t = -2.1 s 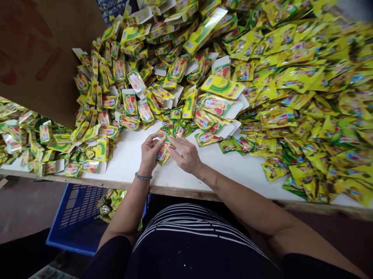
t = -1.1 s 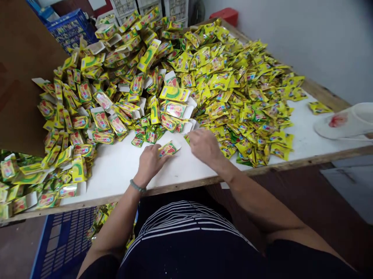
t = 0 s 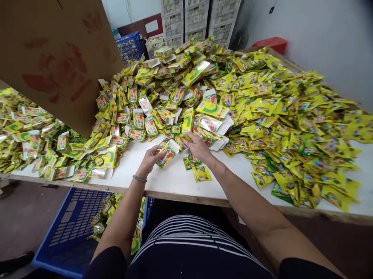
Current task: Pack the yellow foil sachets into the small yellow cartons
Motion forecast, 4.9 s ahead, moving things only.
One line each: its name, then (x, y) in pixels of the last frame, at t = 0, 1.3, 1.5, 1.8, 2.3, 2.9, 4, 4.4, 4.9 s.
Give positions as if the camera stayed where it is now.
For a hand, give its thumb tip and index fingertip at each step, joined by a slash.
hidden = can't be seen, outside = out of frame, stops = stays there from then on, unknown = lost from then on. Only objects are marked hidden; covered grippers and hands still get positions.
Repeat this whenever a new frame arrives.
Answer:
small green sachet: (194, 157) (194, 155) (193, 148) (184, 144) (177, 146) hidden hidden hidden hidden
left hand: (168, 151)/(165, 149) (172, 151)/(170, 147) (172, 151)/(170, 147) (173, 152)/(172, 147) (174, 151)/(173, 147) (167, 145)/(165, 141) (170, 150)/(166, 145) (170, 150)/(168, 145) (166, 149)/(164, 145)
right hand: (185, 140)/(180, 137) (193, 160)/(196, 155) (189, 150)/(195, 149) (180, 143)/(188, 146) (175, 144)/(178, 148) (173, 145)/(173, 143) (171, 149)/(170, 147) (173, 149)/(171, 148) (173, 152)/(168, 151)

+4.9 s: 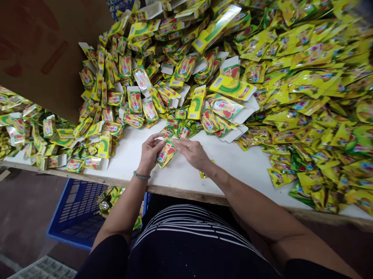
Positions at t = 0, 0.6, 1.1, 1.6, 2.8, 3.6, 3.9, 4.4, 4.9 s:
small yellow carton: (210, 122) (210, 122) (210, 122) (210, 122) (184, 144) (181, 149) (181, 149) stops
yellow foil sachet: (203, 174) (203, 174) (181, 144) (183, 137) hidden hidden hidden hidden hidden
small green sachet: (195, 151) (196, 149) (207, 133) hidden hidden hidden hidden hidden hidden
left hand: (166, 141)/(164, 136) (182, 165)/(175, 166) (188, 146)/(174, 149) (194, 144)/(179, 142) (181, 149)/(181, 133) (185, 144)/(182, 138) (185, 141)/(182, 136) (184, 141)/(183, 137) (179, 137)/(174, 131)
right hand: (174, 145)/(168, 143) (191, 148)/(194, 142) (198, 127)/(199, 131) unknown

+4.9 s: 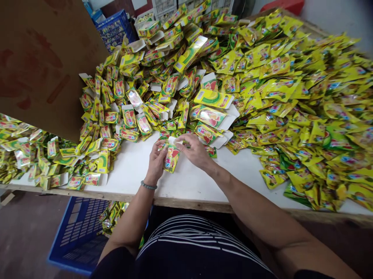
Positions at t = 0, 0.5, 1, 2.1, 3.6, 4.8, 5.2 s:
small yellow carton: (171, 157) (168, 159) (167, 161) (168, 166) hidden hidden hidden
yellow foil sachet: hidden hidden hidden hidden (178, 138) (177, 147) (181, 144)
left hand: (169, 148)/(166, 142) (166, 148)/(165, 142) (168, 151)/(162, 145) (169, 155)/(167, 148) (145, 154)/(142, 154) (172, 145)/(166, 143) (174, 149)/(169, 144)
right hand: (172, 145)/(173, 149) (169, 152)/(170, 145) (173, 149)/(167, 145) (177, 154)/(173, 153) (176, 149)/(171, 146) (176, 147)/(177, 145) (178, 143)/(182, 133)

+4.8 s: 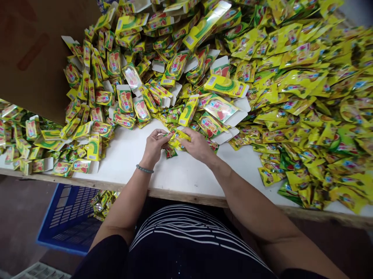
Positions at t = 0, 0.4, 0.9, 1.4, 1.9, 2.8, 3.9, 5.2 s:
small yellow carton: (188, 110) (188, 110) (188, 110) (189, 110) (185, 131) (180, 146) (176, 148) (174, 146)
yellow foil sachet: (178, 137) (183, 135) (181, 134) (211, 117) (214, 113) (193, 132) (187, 131) hidden
left hand: (173, 135)/(166, 133) (175, 139)/(169, 134) (177, 139)/(170, 134) (190, 120)/(178, 116) (183, 131)/(179, 126) (180, 140)/(177, 137) (183, 144)/(181, 138) (177, 136)/(168, 128)
right hand: (177, 137)/(177, 135) (180, 133)/(185, 123) (177, 136)/(185, 123) (205, 116)/(210, 114) (207, 114)/(209, 109) (192, 135)/(188, 130) (184, 135)/(185, 120) (178, 134)/(174, 135)

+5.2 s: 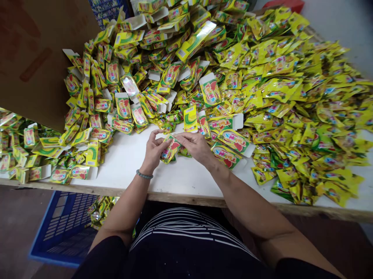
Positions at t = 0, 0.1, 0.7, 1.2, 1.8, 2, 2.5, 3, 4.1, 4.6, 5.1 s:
small yellow carton: (171, 150) (171, 150) (170, 150) (168, 150) (125, 181) hidden hidden hidden hidden hidden hidden
small yellow carton: (191, 119) (191, 119) (191, 119) (191, 119) (191, 119) (191, 119) (191, 119) (191, 119) (191, 119) (191, 119) (180, 118)
small green sachet: hidden hidden hidden hidden hidden (168, 155) (176, 148) (178, 140) (172, 143) hidden hidden
left hand: (173, 140)/(164, 133) (174, 140)/(165, 133) (170, 140)/(169, 134) (168, 139)/(166, 134) (136, 172)/(135, 165) (120, 163)/(118, 164) (158, 124)/(152, 127) (171, 140)/(167, 139) (172, 145)/(167, 141) (177, 123)/(169, 122) (183, 116)/(175, 100)
right hand: (174, 138)/(171, 139) (173, 139)/(172, 140) (177, 139)/(173, 139) (175, 143)/(168, 139) (160, 158)/(157, 155) (165, 156)/(167, 149) (174, 147)/(174, 146) (173, 137)/(178, 141) (171, 139)/(178, 141) (192, 125)/(195, 125) (207, 115)/(207, 117)

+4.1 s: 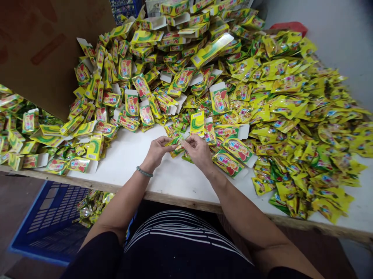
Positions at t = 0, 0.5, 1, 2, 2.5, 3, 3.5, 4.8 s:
small yellow carton: (198, 123) (198, 123) (188, 121) (176, 149) (176, 156) (175, 153) stops
left hand: (180, 147)/(173, 142) (187, 125)/(179, 124) (193, 119)/(186, 103) (179, 146)/(175, 145) (182, 149)/(178, 148) (179, 147)/(177, 141) (180, 146)/(178, 142) (182, 152)/(172, 140)
right hand: (179, 141)/(185, 143) (201, 129)/(204, 130) (219, 121)/(218, 123) (193, 135)/(199, 136) (185, 137)/(192, 141) (183, 139)/(189, 140) (181, 139)/(176, 141) (178, 144)/(176, 146)

